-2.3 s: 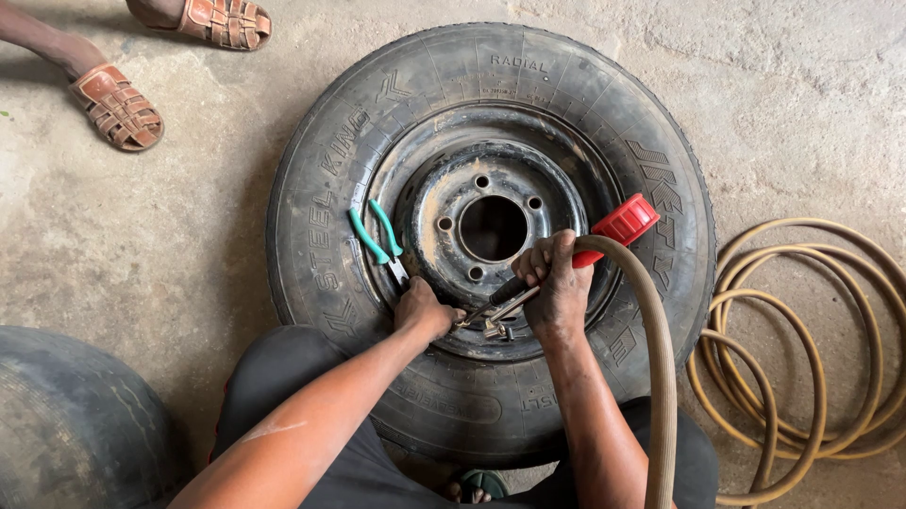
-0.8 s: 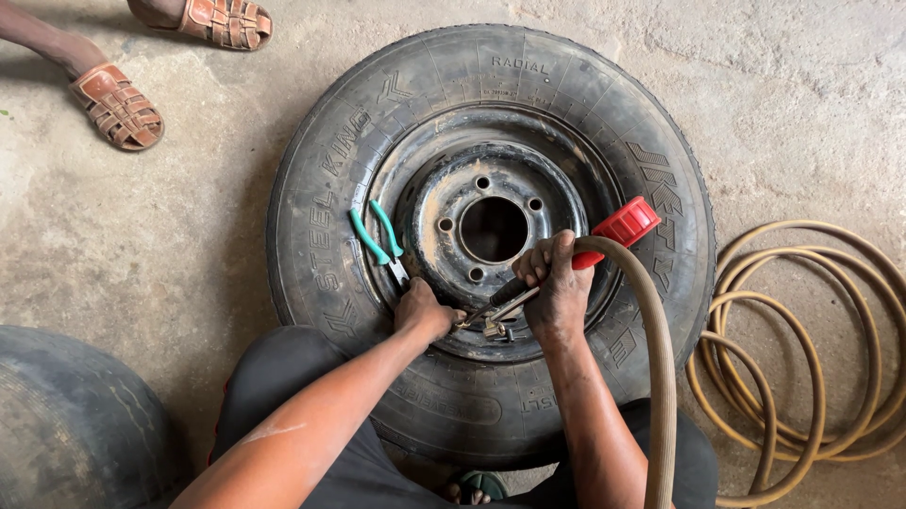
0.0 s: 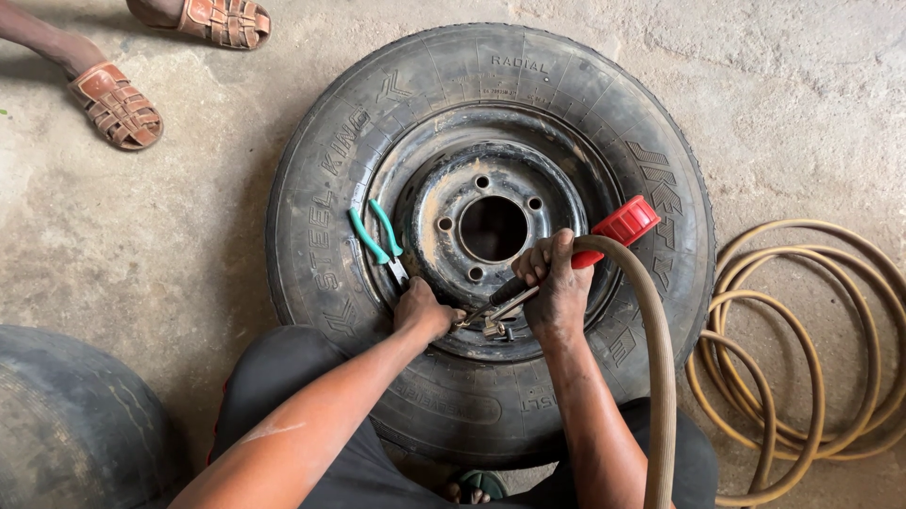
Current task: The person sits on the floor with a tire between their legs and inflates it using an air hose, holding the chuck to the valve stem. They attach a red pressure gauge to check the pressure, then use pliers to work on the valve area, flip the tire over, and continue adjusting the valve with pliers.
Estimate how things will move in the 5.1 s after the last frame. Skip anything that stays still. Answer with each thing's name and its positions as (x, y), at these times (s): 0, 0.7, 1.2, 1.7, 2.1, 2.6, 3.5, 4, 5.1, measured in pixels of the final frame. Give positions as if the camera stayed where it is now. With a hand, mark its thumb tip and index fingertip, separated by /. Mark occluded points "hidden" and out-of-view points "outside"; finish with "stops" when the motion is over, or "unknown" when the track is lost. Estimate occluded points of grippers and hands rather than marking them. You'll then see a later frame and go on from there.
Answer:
tan air hose with black-handled chuck: (507, 291) (508, 292) (509, 291) (510, 288) (511, 288) (514, 285) (457, 450) stops
red pressure gauge: (616, 232) (617, 234) (619, 234) (620, 233) (619, 234) (622, 237) (667, 276) (523, 261) (530, 258)
left hand: (464, 313)/(423, 291) (464, 312)/(424, 290) (465, 311)/(425, 290) (468, 309)/(427, 286) (468, 308)/(428, 283) (469, 304)/(428, 277) (446, 357)/(437, 355) (471, 279)/(448, 277) (474, 285)/(446, 266)
right hand: (569, 233)/(551, 259) (569, 233)/(553, 260) (569, 233)/(553, 259) (571, 234)/(555, 258) (571, 237)/(553, 258) (580, 244)/(553, 259) (627, 340)/(632, 318) (490, 283)/(494, 278) (482, 271)/(498, 283)

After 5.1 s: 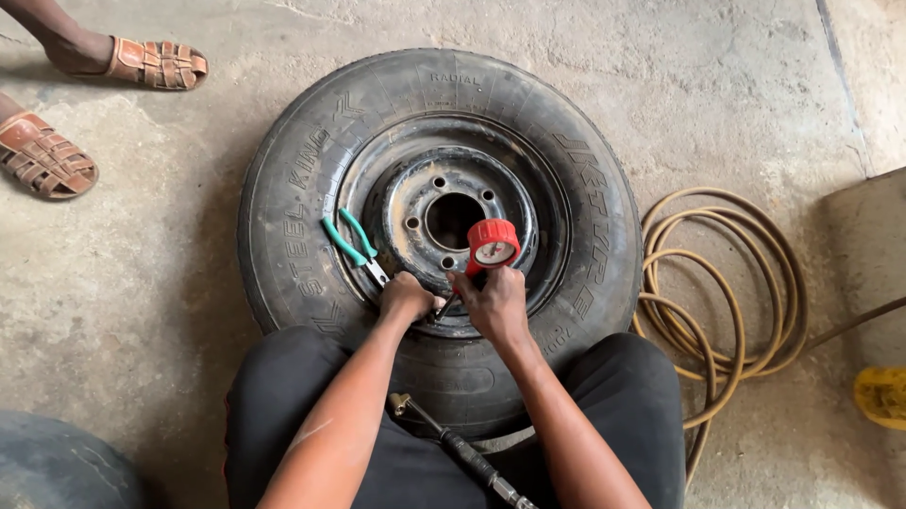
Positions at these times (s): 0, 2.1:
teal-handled pliers: (360, 252) (385, 222)
left hand: (444, 303)/(414, 292) (388, 225)/(371, 225)

